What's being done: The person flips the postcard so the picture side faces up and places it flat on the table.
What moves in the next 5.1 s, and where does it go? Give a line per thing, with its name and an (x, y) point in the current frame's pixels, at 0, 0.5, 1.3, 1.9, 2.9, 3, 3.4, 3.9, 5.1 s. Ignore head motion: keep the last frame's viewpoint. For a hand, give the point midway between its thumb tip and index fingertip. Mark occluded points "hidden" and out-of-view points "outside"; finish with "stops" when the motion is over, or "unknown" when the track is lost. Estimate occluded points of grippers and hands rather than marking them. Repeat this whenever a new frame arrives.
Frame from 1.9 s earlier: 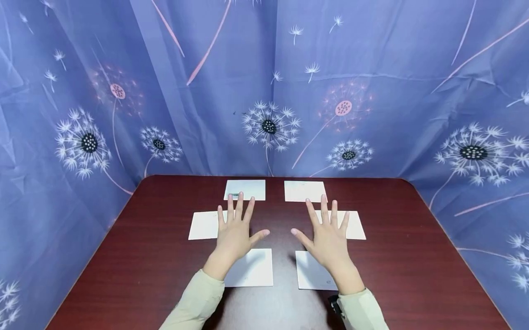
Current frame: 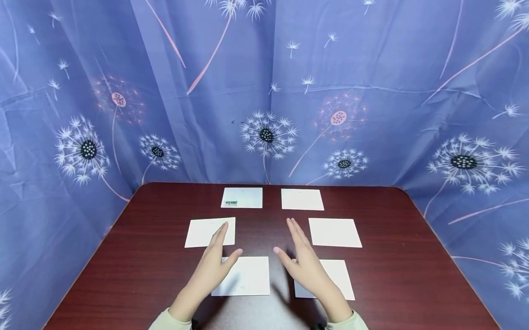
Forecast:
red postcard with white back: (241, 276) (241, 276) (241, 276) (243, 276) (243, 271) (243, 269) (242, 260) (242, 250) (241, 250)
left hand: (237, 236) (225, 254) (221, 265) (225, 263) (221, 258) (220, 258) (217, 256) (216, 250) (214, 249)
right hand: (284, 232) (275, 246) (269, 264) (268, 264) (272, 258) (272, 256) (271, 253) (272, 246) (273, 242)

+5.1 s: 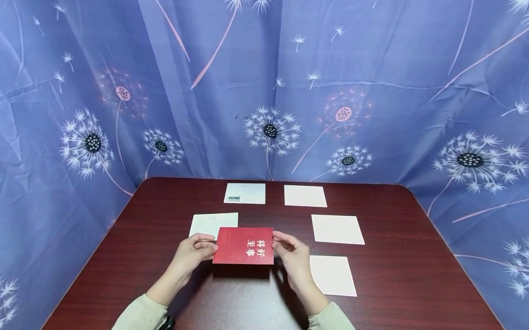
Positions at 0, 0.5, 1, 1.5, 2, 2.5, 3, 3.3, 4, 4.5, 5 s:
red postcard with white back: (244, 246) (243, 249) (240, 260) (239, 266) stops
left hand: (217, 245) (219, 245) (220, 254) (220, 263) (219, 265) (219, 265) (217, 251) (206, 236) (196, 224) stops
right hand: (276, 238) (275, 241) (270, 257) (268, 265) (267, 267) (267, 268) (264, 250) (257, 239) (239, 224) (235, 225) (241, 222)

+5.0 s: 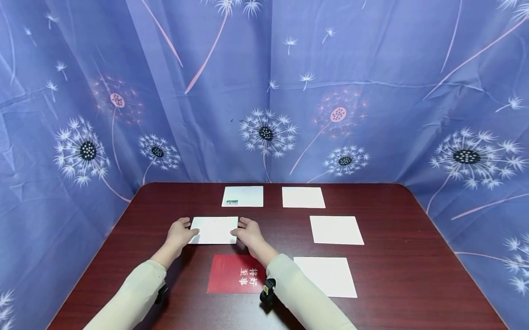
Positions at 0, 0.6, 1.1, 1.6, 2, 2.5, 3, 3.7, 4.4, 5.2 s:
blue postcard with white back: (213, 230) (212, 229) (212, 225) (214, 220) (212, 218) (215, 218) (216, 220) (214, 225) (215, 229) (215, 232)
left hand: (195, 226) (192, 224) (192, 223) (192, 217) (187, 214) (187, 213) (194, 216) (195, 218) (198, 222) (199, 224)
right hand: (239, 226) (239, 224) (239, 222) (241, 219) (241, 215) (245, 211) (243, 215) (242, 218) (243, 221) (240, 224)

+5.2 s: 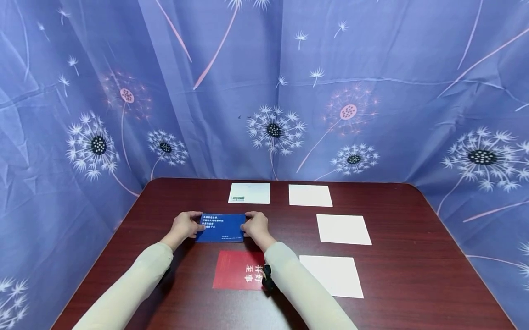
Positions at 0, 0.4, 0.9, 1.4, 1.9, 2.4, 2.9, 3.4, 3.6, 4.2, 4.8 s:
left hand: (205, 220) (205, 221) (208, 216) (218, 203) (228, 188) (234, 186) (235, 187) (233, 191) (233, 191) (232, 190) (230, 188)
right hand: (246, 221) (246, 222) (248, 219) (260, 202) (268, 190) stops

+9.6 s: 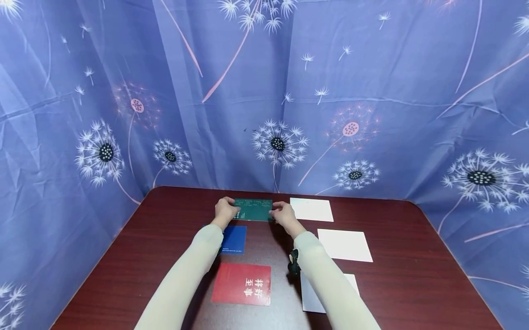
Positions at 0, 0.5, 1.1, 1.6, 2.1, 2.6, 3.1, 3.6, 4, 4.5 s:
white postcard: (318, 296) (318, 296) (318, 296) (318, 296) (318, 296) (318, 296) (333, 294) (335, 291) (335, 289) (334, 283)
left hand: (240, 205) (248, 202) (268, 210) (284, 235) (298, 267) (304, 282) (305, 281) (306, 279) (307, 275) (309, 276)
right hand: (274, 208) (281, 205) (303, 212) (330, 233) (358, 259) (364, 278) (361, 278) (360, 278) (362, 278) (362, 273)

